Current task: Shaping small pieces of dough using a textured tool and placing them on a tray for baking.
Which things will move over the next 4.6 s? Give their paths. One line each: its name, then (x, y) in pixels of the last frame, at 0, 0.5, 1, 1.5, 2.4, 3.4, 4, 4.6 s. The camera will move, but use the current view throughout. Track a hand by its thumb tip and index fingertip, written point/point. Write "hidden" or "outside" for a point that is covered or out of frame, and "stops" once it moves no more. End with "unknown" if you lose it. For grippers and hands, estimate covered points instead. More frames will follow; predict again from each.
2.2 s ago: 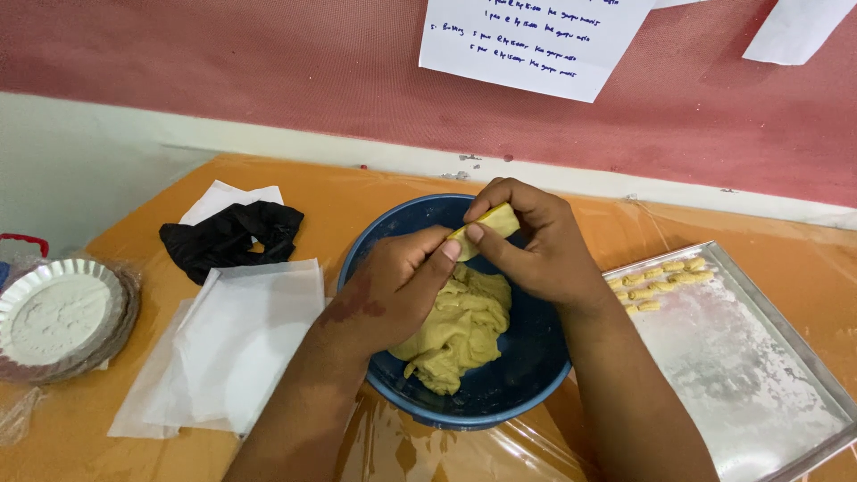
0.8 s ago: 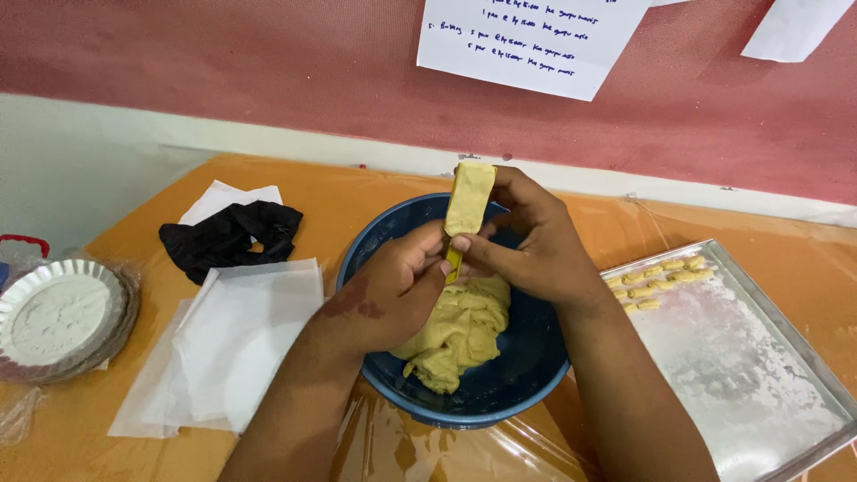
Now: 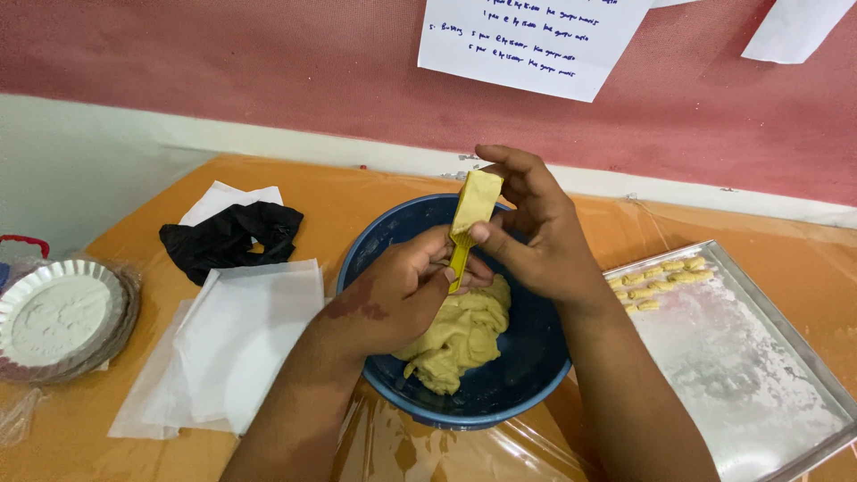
small dough piece: (477, 202) (481, 200) (489, 197) (494, 193) (501, 175) (798, 168) hidden hidden
left hand: (449, 269)/(483, 238) (450, 271)/(483, 243) (451, 273)/(483, 256) (448, 280)/(479, 262) (453, 269)/(485, 255) (459, 263)/(481, 247) stops
right hand: (471, 225)/(484, 150) (478, 217)/(489, 150) (498, 197)/(502, 146) (507, 183)/(520, 172) (489, 195)/(507, 161) (774, 186)/(793, 183) (683, 295)/(676, 288) (675, 300)/(669, 295)

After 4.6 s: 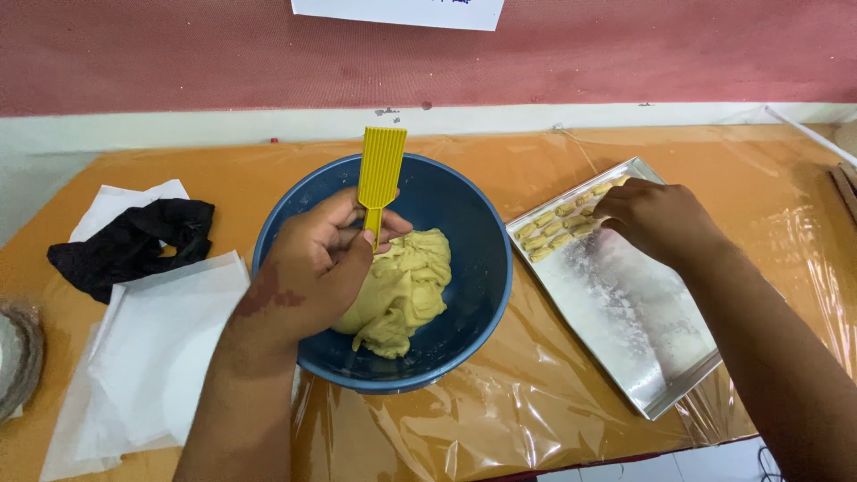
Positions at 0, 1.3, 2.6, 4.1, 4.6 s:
yellow ridged plastic paddle: (380, 178) (346, 159) (281, 157) (318, 170) (297, 167)
left hand: (368, 237)/(400, 203) (331, 194)/(354, 213) (300, 187)/(303, 164) (351, 191)/(349, 173) (331, 183)/(333, 182)
right hand: (607, 222)/(601, 218) (570, 189)/(570, 177) (381, 252)/(358, 238) (347, 204)/(344, 173) (343, 185)/(326, 177)

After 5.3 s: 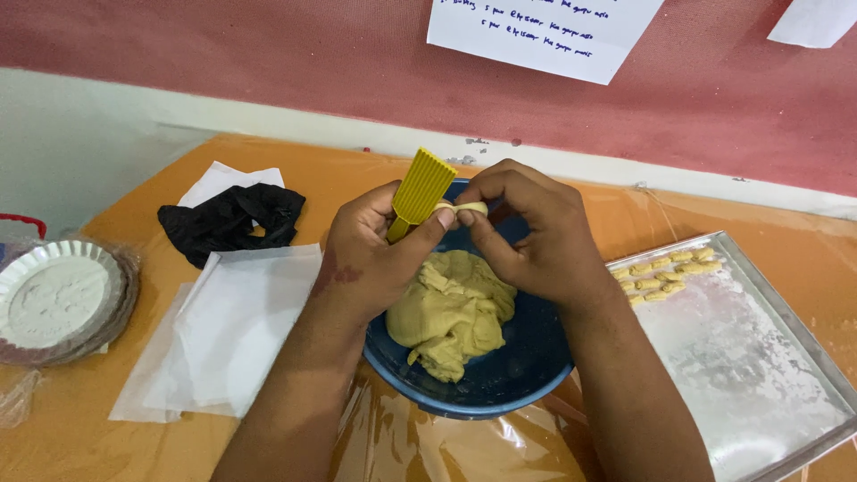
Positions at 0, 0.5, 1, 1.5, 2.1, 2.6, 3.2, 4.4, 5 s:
yellow ridged plastic paddle: (419, 194) (428, 200) (457, 240) (458, 224) (438, 192) (435, 210) (436, 217) stops
small dough piece: (469, 209) (504, 158) (488, 176) (497, 171) (507, 165) (464, 209) (461, 210) (471, 216) (464, 223)
left hand: (449, 214)/(439, 226) (450, 217)/(444, 221) (445, 259)/(461, 242) (471, 246)/(467, 242) (427, 212)/(442, 198) (451, 218)/(452, 224) (455, 225)/(450, 230) (452, 227)/(450, 231) (452, 229)/(462, 238)
right hand: (462, 207)/(458, 204) (513, 155)/(495, 139) (489, 179)/(472, 159) (490, 178)/(487, 180) (512, 167)/(495, 146) (451, 215)/(457, 194) (465, 198)/(455, 208) (485, 189)/(457, 203) (469, 192)/(459, 206)

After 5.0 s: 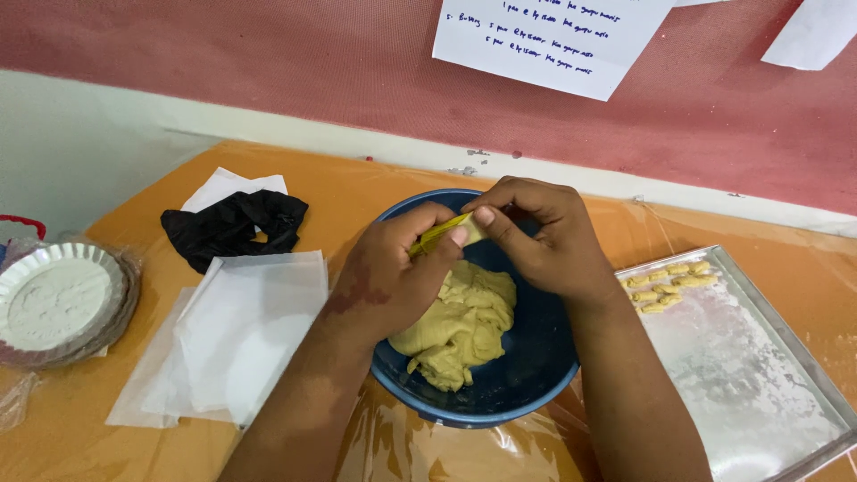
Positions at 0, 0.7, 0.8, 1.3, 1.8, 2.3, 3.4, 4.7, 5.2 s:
yellow ridged plastic paddle: (443, 230) (435, 227) (435, 227) (435, 231) (445, 228) (462, 231) (452, 224) (455, 232) (453, 232)
small dough piece: (467, 232) (460, 212) (459, 213) (460, 222) (476, 228) (488, 235) (480, 213) (486, 230) (473, 238)
left hand: (456, 237)/(465, 247) (456, 237)/(452, 242) (448, 233)/(451, 235) (460, 247)/(452, 241) (454, 231)/(466, 232) (471, 236)/(493, 228) (462, 234)/(471, 227) (464, 246)/(472, 248) (459, 242)/(465, 253)
right hand: (474, 202)/(463, 215) (473, 215)/(459, 195) (487, 211)/(465, 200) (483, 213)/(464, 216) (491, 202)/(475, 213) (521, 195)/(459, 196) (479, 216)/(473, 211) (471, 225)/(465, 225) (478, 216)/(465, 225)

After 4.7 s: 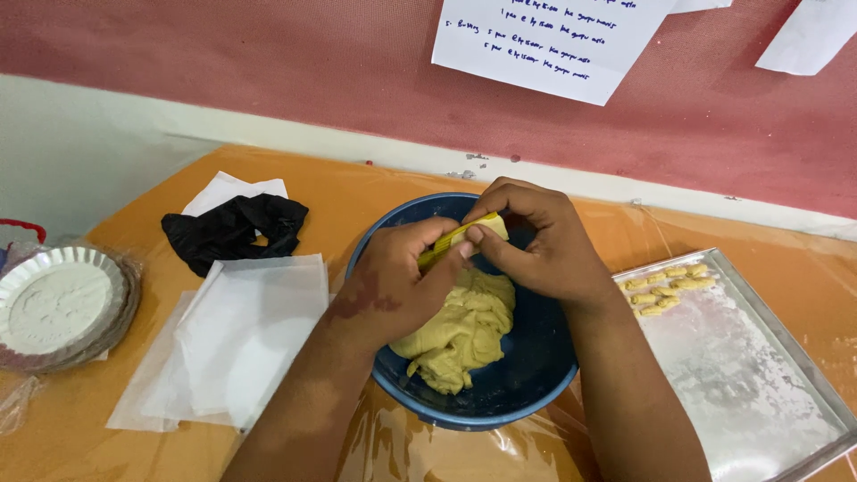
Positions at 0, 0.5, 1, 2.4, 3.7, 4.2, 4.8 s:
small dough piece: (485, 232) (472, 240) (468, 242) (467, 213) (473, 235) (474, 213) (474, 214)
left hand: (464, 248)/(471, 250) (459, 244)/(464, 255) (454, 242)/(467, 255) (456, 240)/(463, 235) (454, 230)/(477, 245) (458, 236)/(469, 229) (448, 228)/(470, 224)
right hand: (470, 227)/(464, 227) (477, 218)/(464, 227) (473, 222)/(461, 227) (493, 208)/(472, 198) (480, 217)/(463, 214) (465, 225)/(454, 188) (473, 217)/(464, 181)

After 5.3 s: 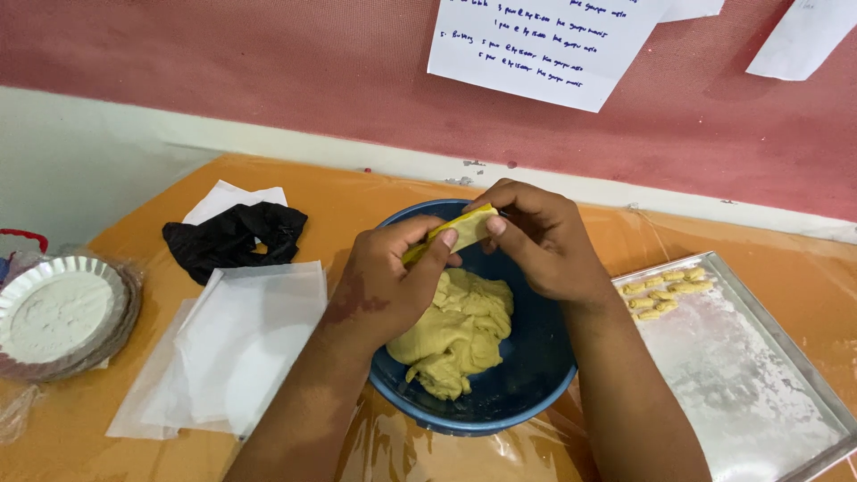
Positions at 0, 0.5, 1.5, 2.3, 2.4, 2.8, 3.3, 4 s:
left hand: (450, 237)/(466, 240) (446, 240)/(474, 247) (458, 254)/(467, 245) (451, 237)/(459, 247) (450, 234)/(460, 246) (447, 232)/(460, 247) (451, 242)/(470, 263) (461, 255)/(470, 264)
right hand: (491, 216)/(471, 215) (504, 195)/(479, 216) (480, 224)/(467, 195) (470, 234)/(462, 195) (475, 232)/(462, 197) (497, 218)/(470, 191) (500, 202)/(475, 204) (505, 198)/(479, 208)

